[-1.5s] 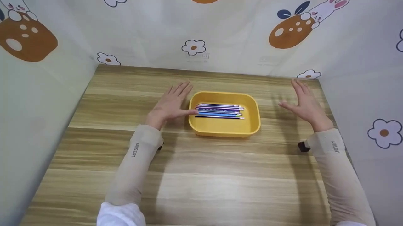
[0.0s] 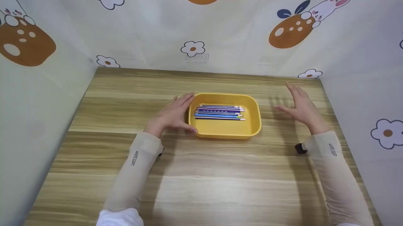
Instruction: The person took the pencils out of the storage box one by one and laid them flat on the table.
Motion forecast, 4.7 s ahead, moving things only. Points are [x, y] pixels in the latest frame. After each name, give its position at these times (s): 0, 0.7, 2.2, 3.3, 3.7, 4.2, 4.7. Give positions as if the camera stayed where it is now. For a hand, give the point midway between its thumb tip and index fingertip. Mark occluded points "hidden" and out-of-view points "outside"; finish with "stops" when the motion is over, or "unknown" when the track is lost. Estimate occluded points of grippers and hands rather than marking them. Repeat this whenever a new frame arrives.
right hand: [278, 97] [274, 96] [256, 93] [235, 97] [227, 101] [219, 104] [216, 110]

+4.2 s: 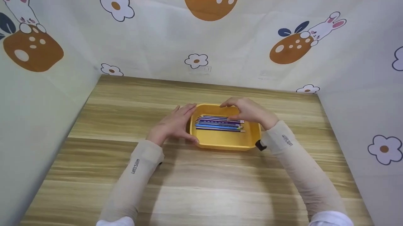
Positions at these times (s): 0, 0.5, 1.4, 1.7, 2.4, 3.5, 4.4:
light blue pencil: [219, 127] [219, 127] [219, 127] [219, 127] [220, 130] [221, 129] [225, 119]
right hand: [221, 116] [218, 121] [209, 125] [210, 130] [213, 133] [213, 131] [216, 121]

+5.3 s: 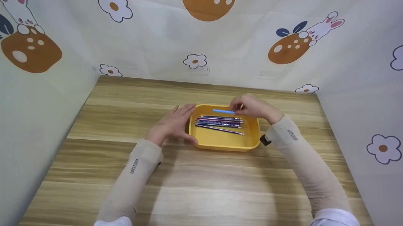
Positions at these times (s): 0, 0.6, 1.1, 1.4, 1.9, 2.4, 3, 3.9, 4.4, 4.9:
light blue pencil: [239, 113] [253, 112] [268, 110] [275, 110] [280, 110] [280, 112] stops
right hand: [229, 115] [244, 114] [258, 111] [265, 111] [272, 111] [272, 113] [274, 116] [272, 110] [265, 108] [259, 109]

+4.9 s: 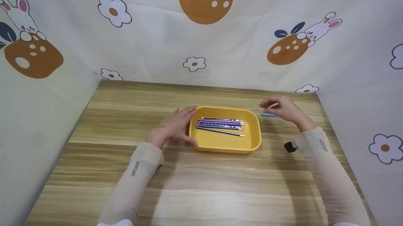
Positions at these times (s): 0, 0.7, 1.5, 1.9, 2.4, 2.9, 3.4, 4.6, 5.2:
right hand: [259, 110] [242, 111] [224, 113] [219, 116] [214, 124] [213, 127] [213, 133] [214, 134] [217, 129]

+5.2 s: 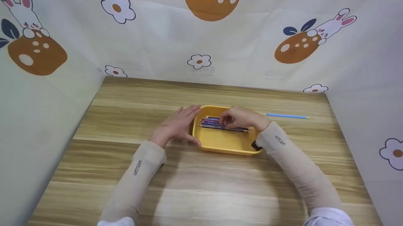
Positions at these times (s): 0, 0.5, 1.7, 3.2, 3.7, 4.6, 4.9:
dark blue pencil: [227, 128] [230, 124] [250, 119] [290, 123] stops
right hand: [221, 128] [224, 125] [244, 120] [284, 123] stops

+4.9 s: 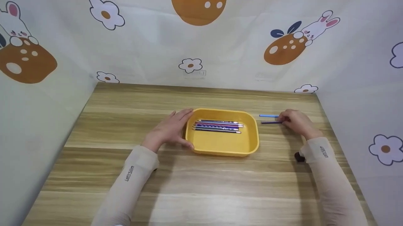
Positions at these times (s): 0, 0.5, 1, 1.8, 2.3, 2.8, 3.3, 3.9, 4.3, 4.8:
right hand: [278, 124] [279, 122] [277, 123] [278, 122] [278, 120] [278, 120] [274, 119] [266, 119] [261, 118] [254, 118]

